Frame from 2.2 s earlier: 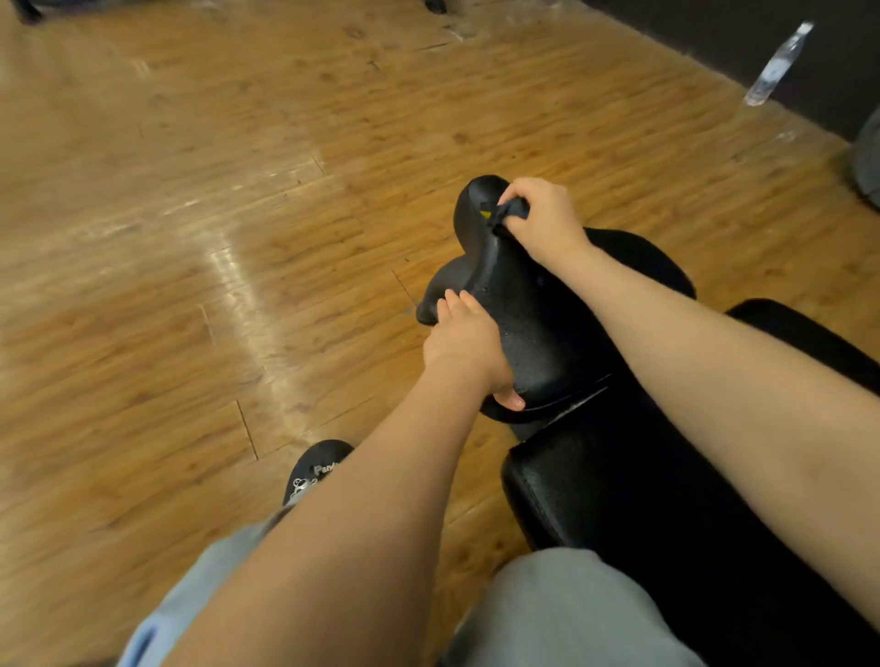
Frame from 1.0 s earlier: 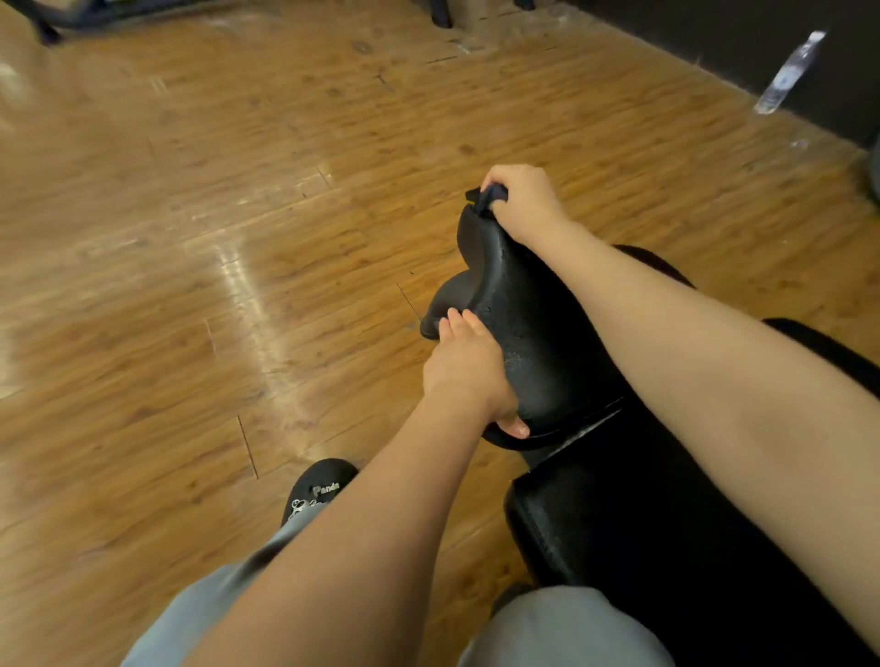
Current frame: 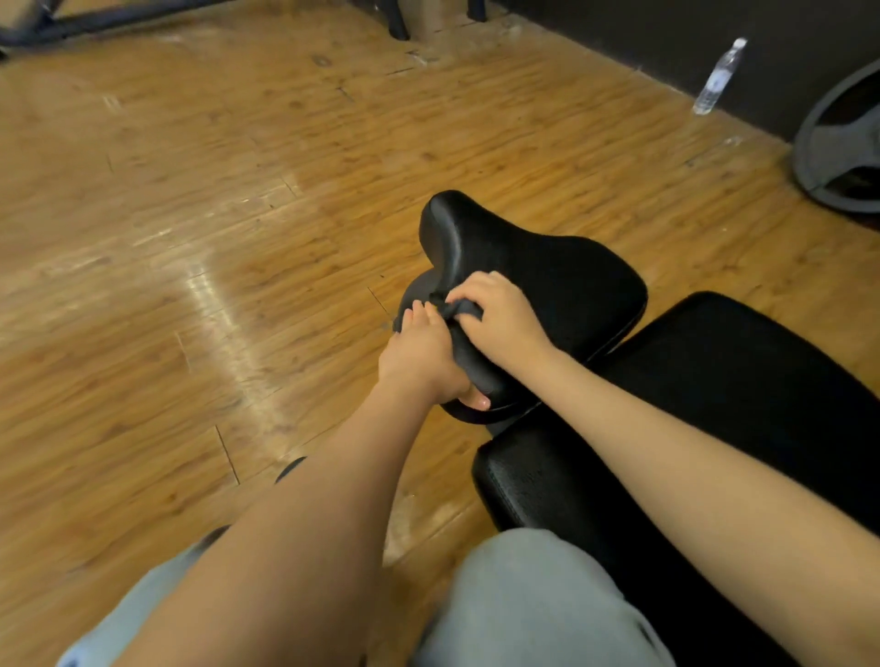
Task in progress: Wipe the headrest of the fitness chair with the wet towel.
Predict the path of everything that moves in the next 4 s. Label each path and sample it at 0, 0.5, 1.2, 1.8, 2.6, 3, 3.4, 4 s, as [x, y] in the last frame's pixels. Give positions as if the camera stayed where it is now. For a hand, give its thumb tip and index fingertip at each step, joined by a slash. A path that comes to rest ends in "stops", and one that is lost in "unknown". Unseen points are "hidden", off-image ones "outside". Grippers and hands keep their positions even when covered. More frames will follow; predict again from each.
gray and yellow towel: [458, 309] [575, 254] [485, 246] [469, 354] [475, 363] [500, 235] [449, 211] [565, 247]
left hand: [485, 406]/[426, 296] [483, 403]/[430, 315] [484, 401]/[427, 303] [469, 386]/[411, 313] [486, 400]/[417, 316] [488, 398]/[423, 324] [487, 399]/[420, 319] [486, 400]/[416, 316]
right hand: [466, 305]/[450, 301] [576, 257]/[565, 257] [497, 241]/[486, 224] [467, 357]/[449, 368] [492, 362]/[459, 354] [519, 232]/[496, 223] [464, 205]/[443, 197] [574, 251]/[560, 237]

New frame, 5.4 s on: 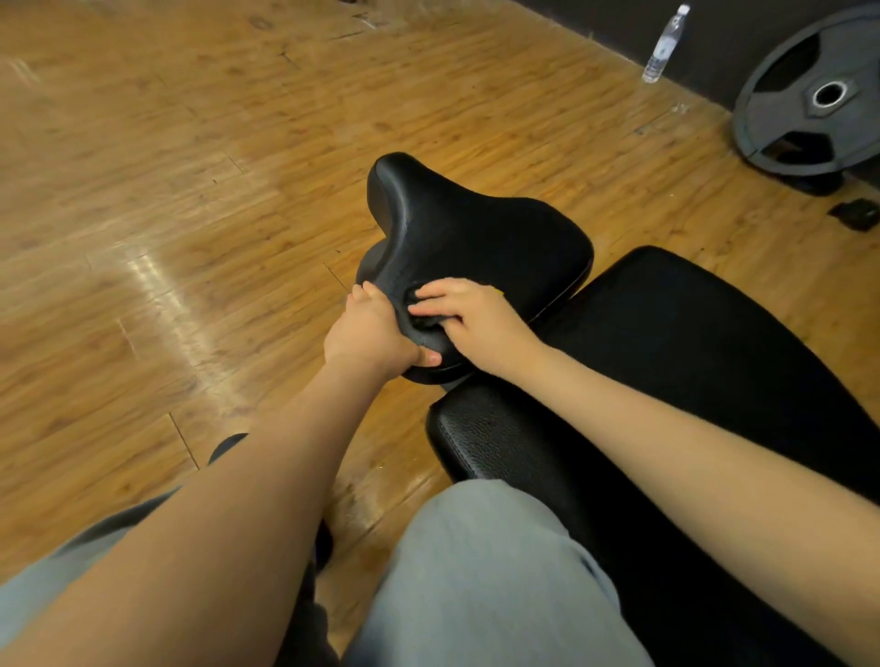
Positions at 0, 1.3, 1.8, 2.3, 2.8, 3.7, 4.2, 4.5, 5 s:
gray and yellow towel: [426, 309] [469, 318] [715, 477] outside outside outside outside outside outside
left hand: [438, 358]/[371, 288] [466, 364]/[417, 269] [655, 487]/[641, 370] outside outside outside outside outside outside
right hand: [449, 315]/[417, 306] [495, 323]/[462, 315] [724, 499]/[699, 468] outside outside outside outside outside outside

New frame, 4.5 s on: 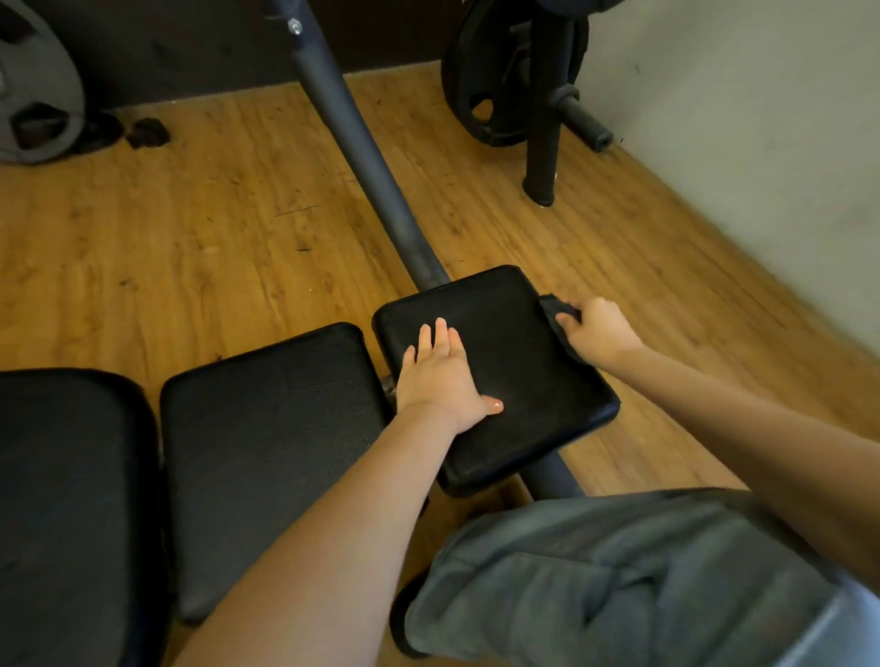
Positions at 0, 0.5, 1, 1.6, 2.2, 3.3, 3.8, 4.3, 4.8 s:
gray and yellow towel: [561, 318] [556, 314] [556, 310] [579, 341] [550, 300] [515, 261] [600, 371] [566, 321] [416, 280]
left hand: [497, 396]/[449, 317] [495, 395]/[448, 316] [494, 396]/[448, 318] [479, 420]/[445, 338] [478, 419]/[449, 334] [477, 418]/[439, 336] [478, 417]/[438, 345] [474, 406]/[441, 345] [477, 410]/[443, 347]
right hand: [561, 310]/[557, 315] [565, 307]/[554, 315] [559, 304]/[555, 314] [592, 343]/[580, 341] [554, 293]/[549, 304] [524, 266]/[522, 264] [609, 368]/[599, 378] [573, 318]/[560, 326] [379, 294]/[374, 297]

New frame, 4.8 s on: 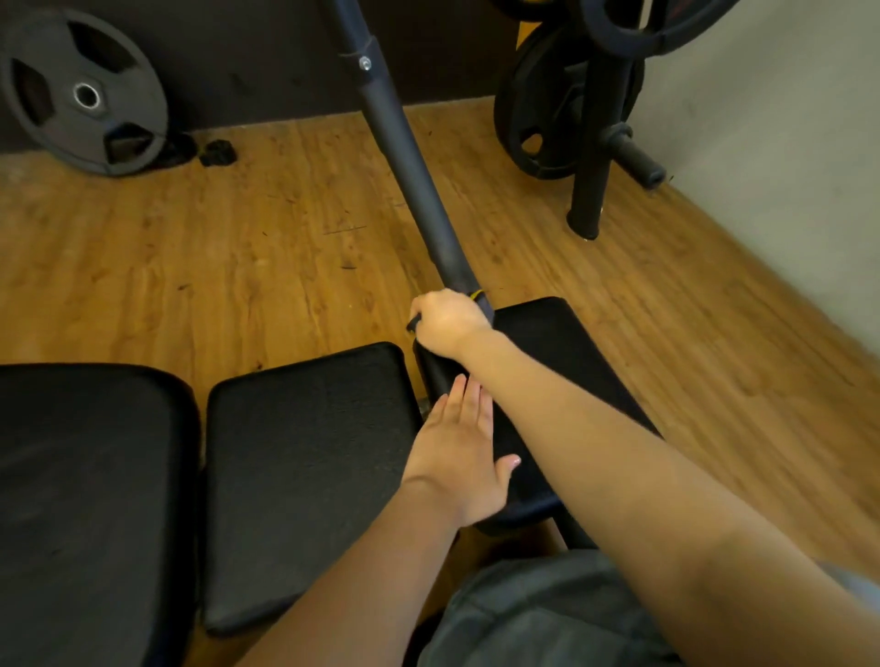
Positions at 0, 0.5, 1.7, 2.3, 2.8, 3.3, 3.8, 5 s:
gray and yellow towel: [461, 305] [543, 295] [516, 299] [594, 367] [544, 509] [505, 507] [595, 496] [622, 477]
left hand: [516, 444]/[485, 375] [494, 473]/[487, 373] [493, 473]/[487, 372] [494, 470]/[486, 373] [490, 467]/[476, 390] stops
right hand: [423, 317]/[417, 319] [501, 302]/[490, 296] [526, 285]/[522, 282] [590, 388]/[574, 370] [542, 513]/[545, 498] [481, 515]/[487, 504] [546, 494]/[597, 486] [588, 483]/[627, 459]

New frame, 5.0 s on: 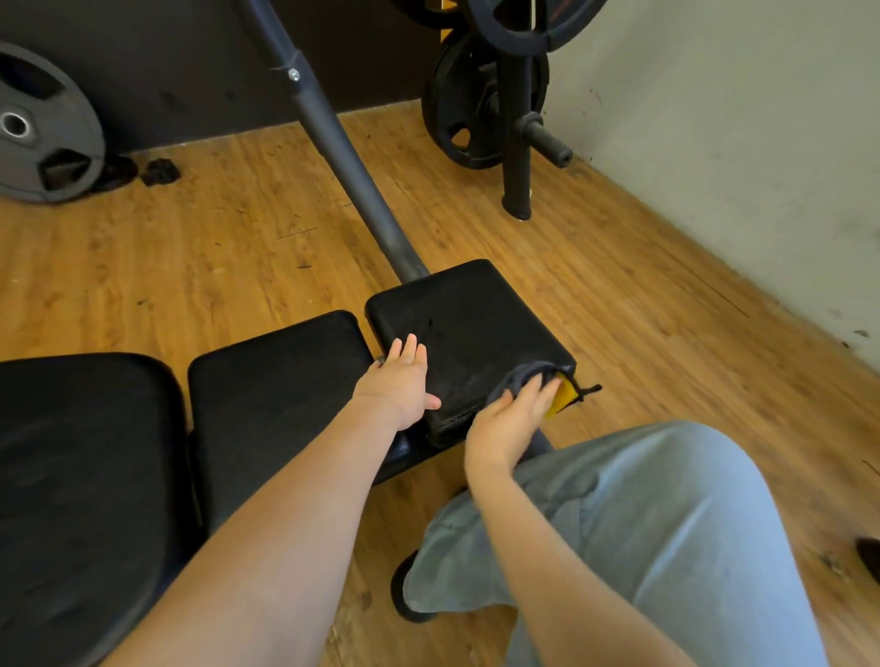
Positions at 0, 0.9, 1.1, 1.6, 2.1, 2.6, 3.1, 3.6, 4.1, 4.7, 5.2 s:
gray and yellow towel: [539, 386] [374, 318] [368, 319] [396, 388] [353, 354] [350, 319] [381, 401] [346, 277] [357, 345] [406, 431] [218, 313]
left hand: [432, 394]/[419, 336] [316, 400]/[260, 356] [316, 400]/[259, 355] [315, 397]/[261, 356] [316, 396]/[262, 355] [314, 400]/[263, 355] [314, 398]/[266, 357] [314, 392]/[264, 353] [316, 393]/[266, 354] [271, 441]/[223, 382] [255, 447]/[201, 381]
right hand: [513, 395]/[543, 373] [343, 321]/[346, 309] [343, 322]/[358, 312] [372, 413]/[370, 381] [353, 343]/[360, 320] [348, 314]/[355, 311] [382, 391]/[386, 376] [347, 253]/[349, 254] [356, 341]/[370, 339] [406, 431]/[418, 432] [223, 305]/[209, 293]

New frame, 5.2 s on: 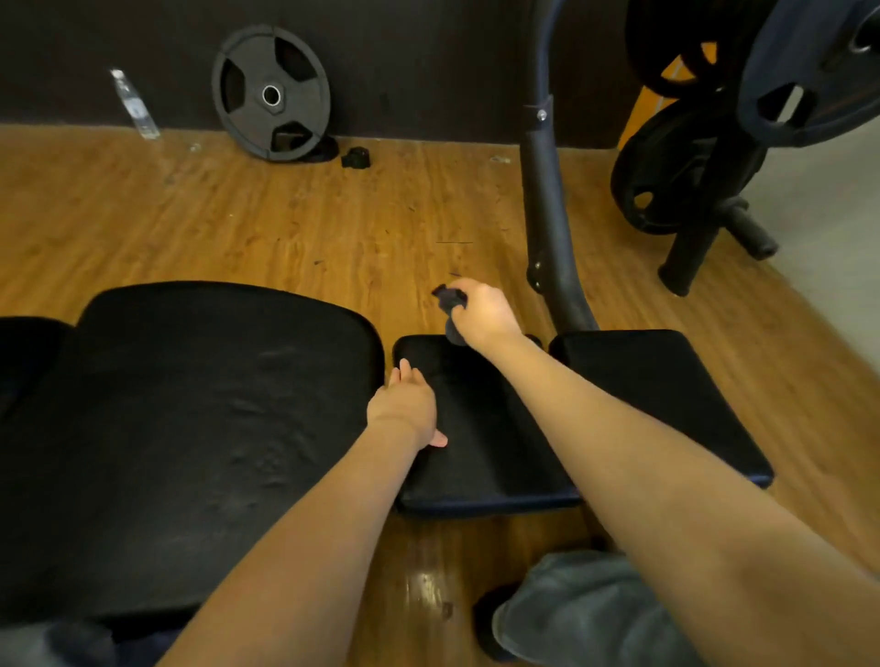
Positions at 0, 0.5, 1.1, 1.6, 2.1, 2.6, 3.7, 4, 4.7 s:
gray and yellow towel: [452, 308] [485, 332] [395, 332] [506, 329] [561, 391] [574, 483] [473, 469] [524, 477] [533, 473]
left hand: [440, 434]/[409, 358] [439, 438]/[411, 359] [442, 436]/[416, 362] [442, 436]/[413, 358] [442, 434]/[412, 359] [426, 442]/[417, 385] [408, 442]/[418, 389] [410, 444]/[419, 390] [385, 441]/[356, 384]
right hand: [463, 303]/[449, 288] [486, 332]/[486, 331] [395, 331]/[394, 332] [510, 328]/[512, 334] [565, 388]/[565, 386] [580, 485]/[590, 467] [469, 516]/[475, 460] [470, 500]/[479, 452] [484, 500]/[486, 461]

